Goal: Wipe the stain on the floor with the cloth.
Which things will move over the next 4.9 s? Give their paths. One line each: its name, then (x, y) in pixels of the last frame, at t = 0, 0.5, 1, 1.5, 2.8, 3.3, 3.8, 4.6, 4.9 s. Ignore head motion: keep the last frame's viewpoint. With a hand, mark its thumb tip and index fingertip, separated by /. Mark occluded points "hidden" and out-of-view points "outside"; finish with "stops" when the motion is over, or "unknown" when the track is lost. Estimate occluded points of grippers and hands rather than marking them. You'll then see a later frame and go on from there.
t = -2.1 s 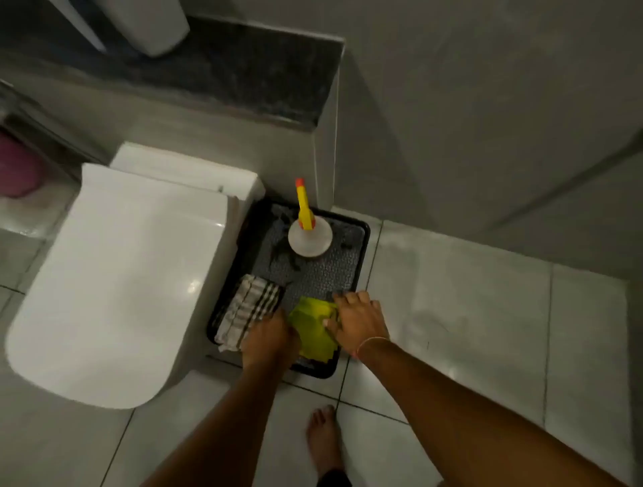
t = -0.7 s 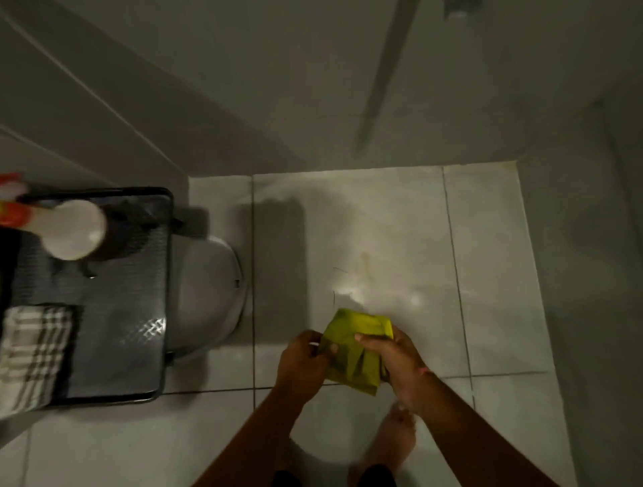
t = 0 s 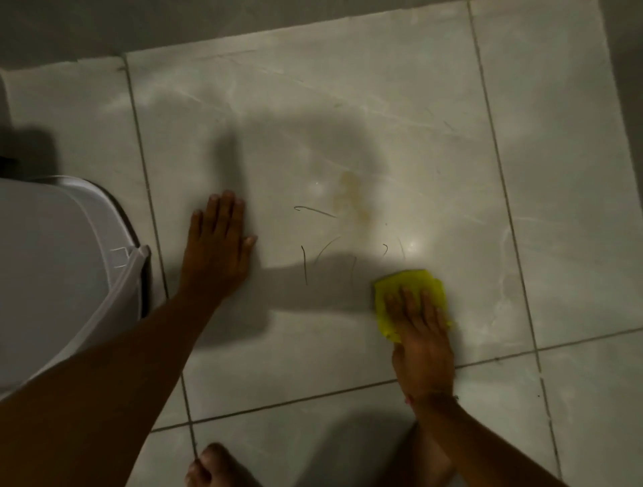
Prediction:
yellow cloth: (410, 304) (428, 222) (436, 256) (430, 151) (404, 166) (378, 171) (341, 207) (324, 228) (311, 255)
right hand: (406, 347)/(397, 297) (411, 258)/(410, 215) (445, 296)/(419, 253) (412, 185)/(412, 141) (406, 202)/(384, 160) (364, 207)/(366, 159) (351, 238)/(322, 204) (340, 255)/(309, 236) (327, 282)/(293, 262)

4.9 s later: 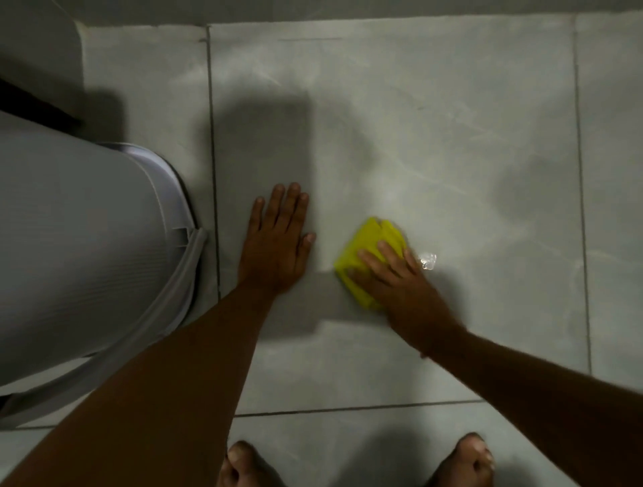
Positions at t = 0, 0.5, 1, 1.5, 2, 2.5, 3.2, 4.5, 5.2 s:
yellow cloth: (373, 262) (413, 265) (386, 246) (411, 269) (386, 253) (406, 267) (375, 215) (492, 308) (473, 218)
right hand: (387, 292)/(353, 266) (422, 306)/(396, 262) (384, 286)/(363, 246) (413, 308)/(393, 266) (376, 286)/(361, 246) (402, 300)/(384, 261) (383, 252)/(352, 216) (479, 349)/(475, 294) (466, 261)/(453, 216)

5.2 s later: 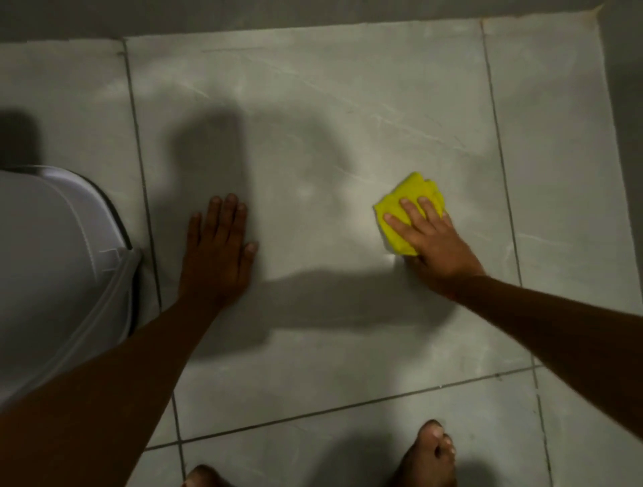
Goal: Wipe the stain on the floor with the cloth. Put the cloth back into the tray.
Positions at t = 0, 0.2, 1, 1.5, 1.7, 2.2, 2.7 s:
yellow cloth: (409, 213) (431, 171) (320, 234) (304, 287) (363, 291) (316, 401) hidden
left hand: (247, 240)/(236, 203) (248, 240)/(237, 204) (233, 244)/(220, 208) (234, 246)/(221, 210) (235, 251)/(222, 209) (256, 444)/(276, 382) unknown
right hand: (407, 255)/(391, 213) (401, 199)/(412, 160) (301, 276)/(293, 229) (327, 323)/(285, 298) (380, 325)/(342, 298) (340, 403)/(308, 341) unknown

